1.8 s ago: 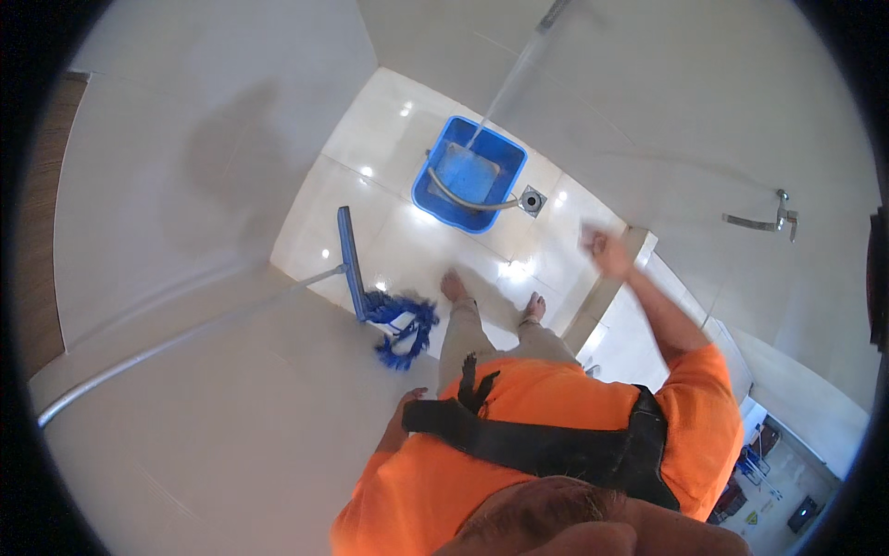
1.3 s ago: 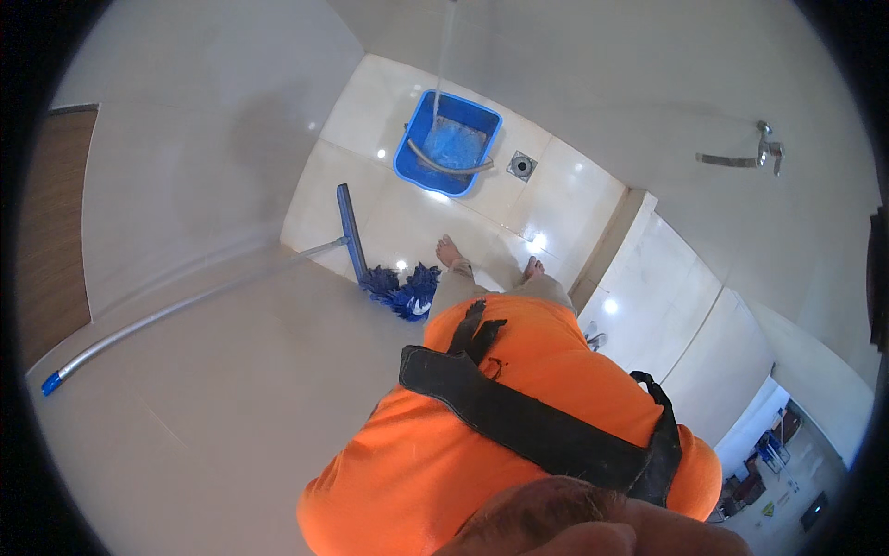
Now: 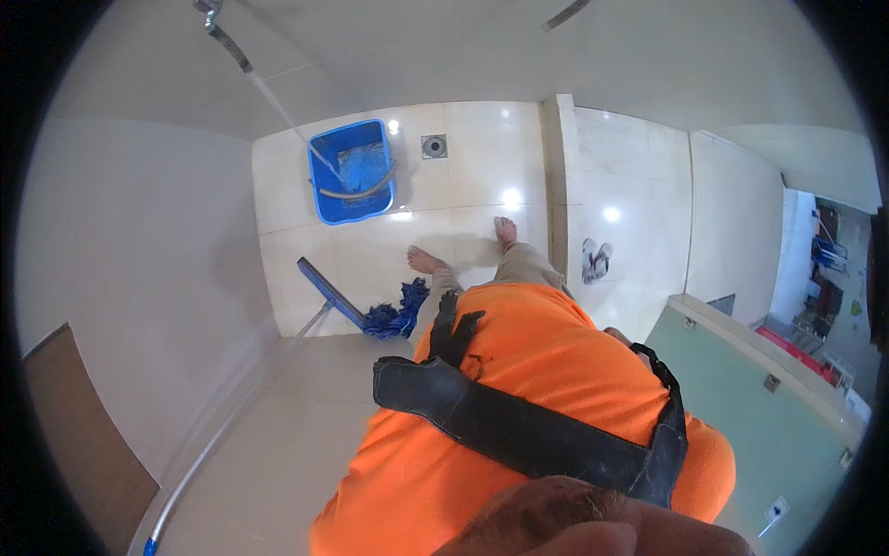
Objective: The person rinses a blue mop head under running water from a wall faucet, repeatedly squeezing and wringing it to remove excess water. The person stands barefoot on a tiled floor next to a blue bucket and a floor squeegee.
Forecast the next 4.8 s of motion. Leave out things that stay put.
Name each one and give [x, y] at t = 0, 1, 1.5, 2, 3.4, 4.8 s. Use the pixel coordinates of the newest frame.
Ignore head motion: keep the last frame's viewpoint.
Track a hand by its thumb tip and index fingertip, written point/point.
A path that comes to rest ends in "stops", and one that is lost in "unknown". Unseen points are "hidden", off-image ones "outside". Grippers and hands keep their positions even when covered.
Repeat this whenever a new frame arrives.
left hand: [425, 357]/[419, 343] [481, 337]/[482, 328] [448, 354]/[451, 353] [469, 263]/[472, 275] [480, 257]/[489, 264] [451, 313]/[457, 312]
right hand: [586, 341]/[588, 342] [573, 286]/[562, 281] [541, 300]/[536, 293] [567, 234]/[568, 237] [524, 248]/[518, 253] [474, 277]/[473, 278]

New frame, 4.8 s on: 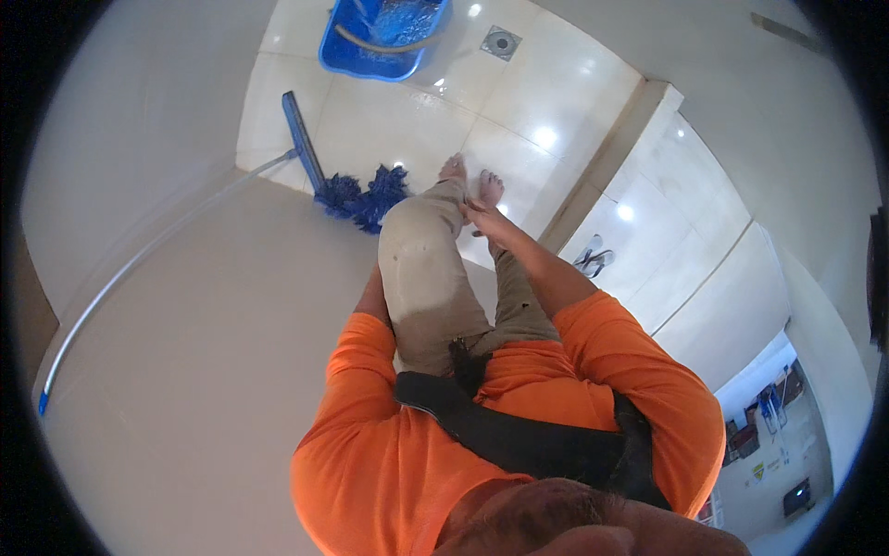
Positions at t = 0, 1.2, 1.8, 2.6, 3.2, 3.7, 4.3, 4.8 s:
blue mop head: [363, 199] [363, 199] [363, 199] [365, 198] [381, 202] [485, 116] [602, 29] [595, 3]
left hand: [411, 227]/[419, 228] [432, 226]/[441, 237] [369, 274]/[383, 283] [367, 193]/[378, 200] [365, 215]/[361, 207] [476, 136]/[438, 100] [596, 21]/[564, 1] outside/[574, 8]
right hand: [460, 208]/[458, 206] [479, 202]/[482, 211] [594, 235]/[601, 238] [620, 272]/[622, 283] [814, 150]/[809, 146] unknown

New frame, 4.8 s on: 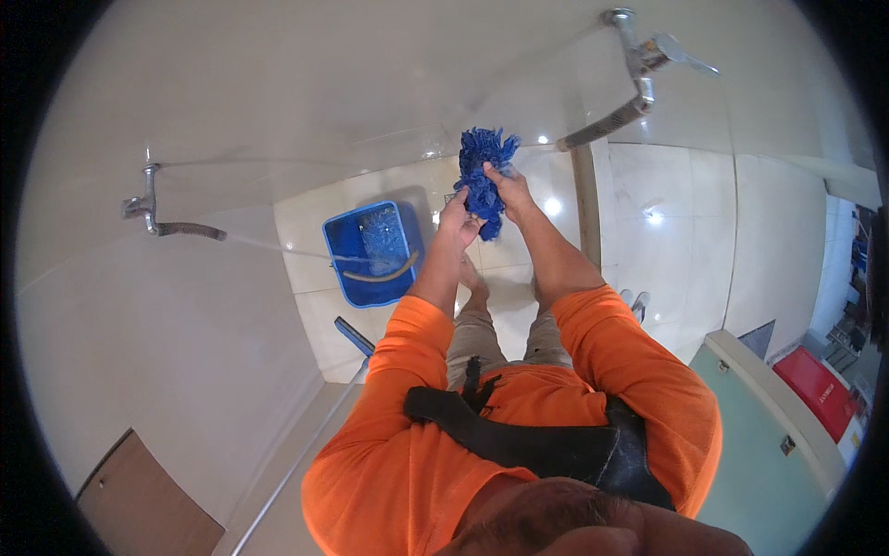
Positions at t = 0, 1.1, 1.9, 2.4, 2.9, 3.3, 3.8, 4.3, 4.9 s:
blue mop head: [483, 174] [479, 194] [486, 186] [493, 172] [498, 172] [495, 165] [517, 187] [516, 194] [493, 190]
left hand: [460, 184]/[476, 183] [464, 152]/[470, 153] [459, 168]/[475, 162] [459, 167]/[471, 160] [472, 177]/[467, 168] [498, 194]/[480, 164] [535, 238]/[556, 212] [549, 247]/[554, 236] [461, 182]/[491, 177]
right hand: [486, 161]/[488, 164] [474, 159]/[492, 169] [495, 190]/[514, 155] [526, 133]/[502, 149] [518, 137]/[502, 144] [512, 126]/[487, 137] [502, 162]/[499, 176] [507, 191]/[518, 184] [509, 156]/[509, 157]

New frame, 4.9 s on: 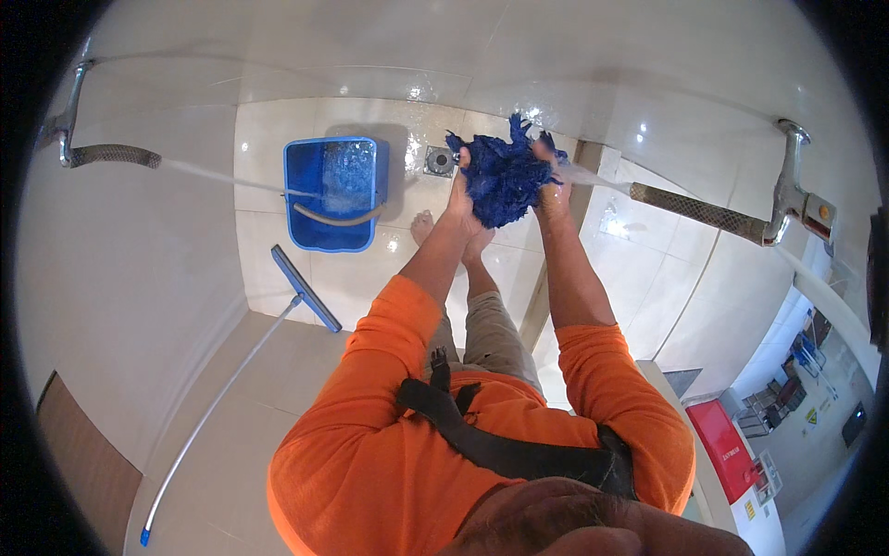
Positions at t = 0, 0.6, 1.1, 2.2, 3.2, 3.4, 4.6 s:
blue mop head: [503, 175] [506, 206] [493, 178] [490, 156] [494, 201] [486, 195] [491, 174]
left hand: [467, 151]/[502, 156] [464, 152]/[493, 161] [448, 158]/[496, 161] [496, 144]/[491, 148] [463, 153]/[470, 165] [454, 148]/[468, 152] [471, 136]/[479, 143]
right hand: [537, 145]/[533, 143] [534, 141]/[518, 149] [482, 196]/[488, 181] [479, 188]/[499, 147] [471, 186]/[482, 182] [472, 155]/[483, 145] [501, 120]/[502, 136]

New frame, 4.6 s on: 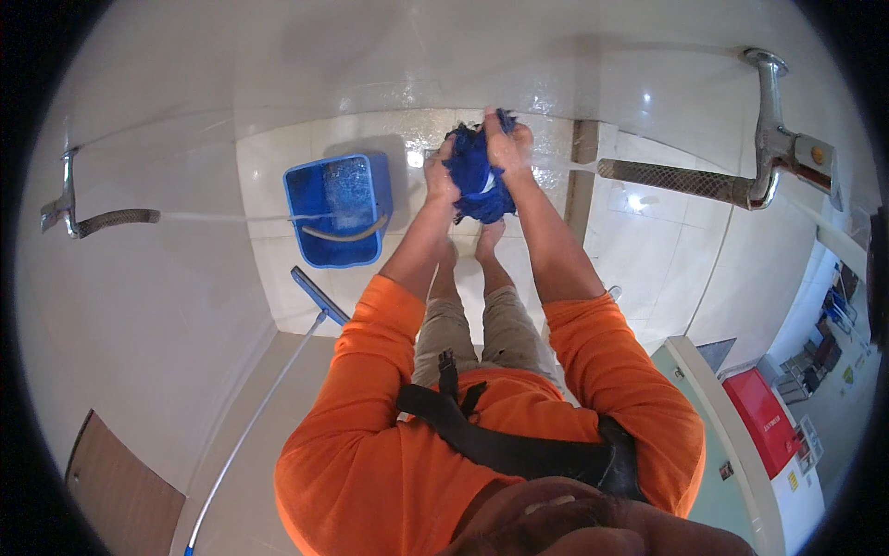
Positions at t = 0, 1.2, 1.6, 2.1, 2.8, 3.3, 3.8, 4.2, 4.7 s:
blue mop head: [478, 171] [467, 241] [471, 185] [498, 151] [475, 139] [490, 174] [474, 181] [466, 152] [460, 195]
left hand: [452, 137]/[462, 142] [431, 190]/[455, 181] [438, 160]/[449, 159] [480, 154]/[494, 160] [430, 171]/[430, 166] [466, 144]/[499, 156] [487, 203]/[477, 169] [477, 185]/[473, 160] [408, 201]/[415, 190]
right hand: [477, 116]/[484, 131] [435, 223]/[450, 198] [466, 125]/[492, 133] [506, 126]/[512, 130] [533, 112]/[522, 109] [499, 180]/[488, 179] [499, 199]/[508, 142] [482, 186]/[481, 149] [477, 186]/[478, 162]

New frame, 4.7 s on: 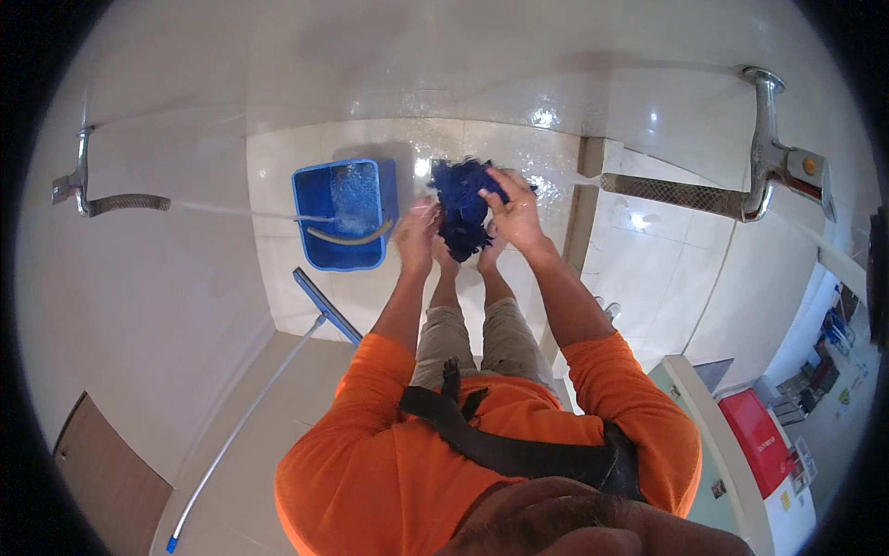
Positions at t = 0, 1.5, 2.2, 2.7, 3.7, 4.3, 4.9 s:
blue mop head: [465, 206] [477, 214] [504, 185] [533, 244] [511, 240] [486, 150] [488, 159]
left hand: [414, 210]/[421, 199] [453, 201]/[485, 202] [506, 198]/[490, 176] [536, 302]/[563, 285] [540, 286]/[546, 280] [440, 141]/[476, 143] [474, 146]/[510, 148]
right hand: [483, 198]/[484, 174] [500, 181]/[492, 170] [554, 158]/[521, 160] [515, 225]/[509, 220] [483, 214]/[504, 214] [495, 177]/[506, 153] [491, 204]/[517, 151]

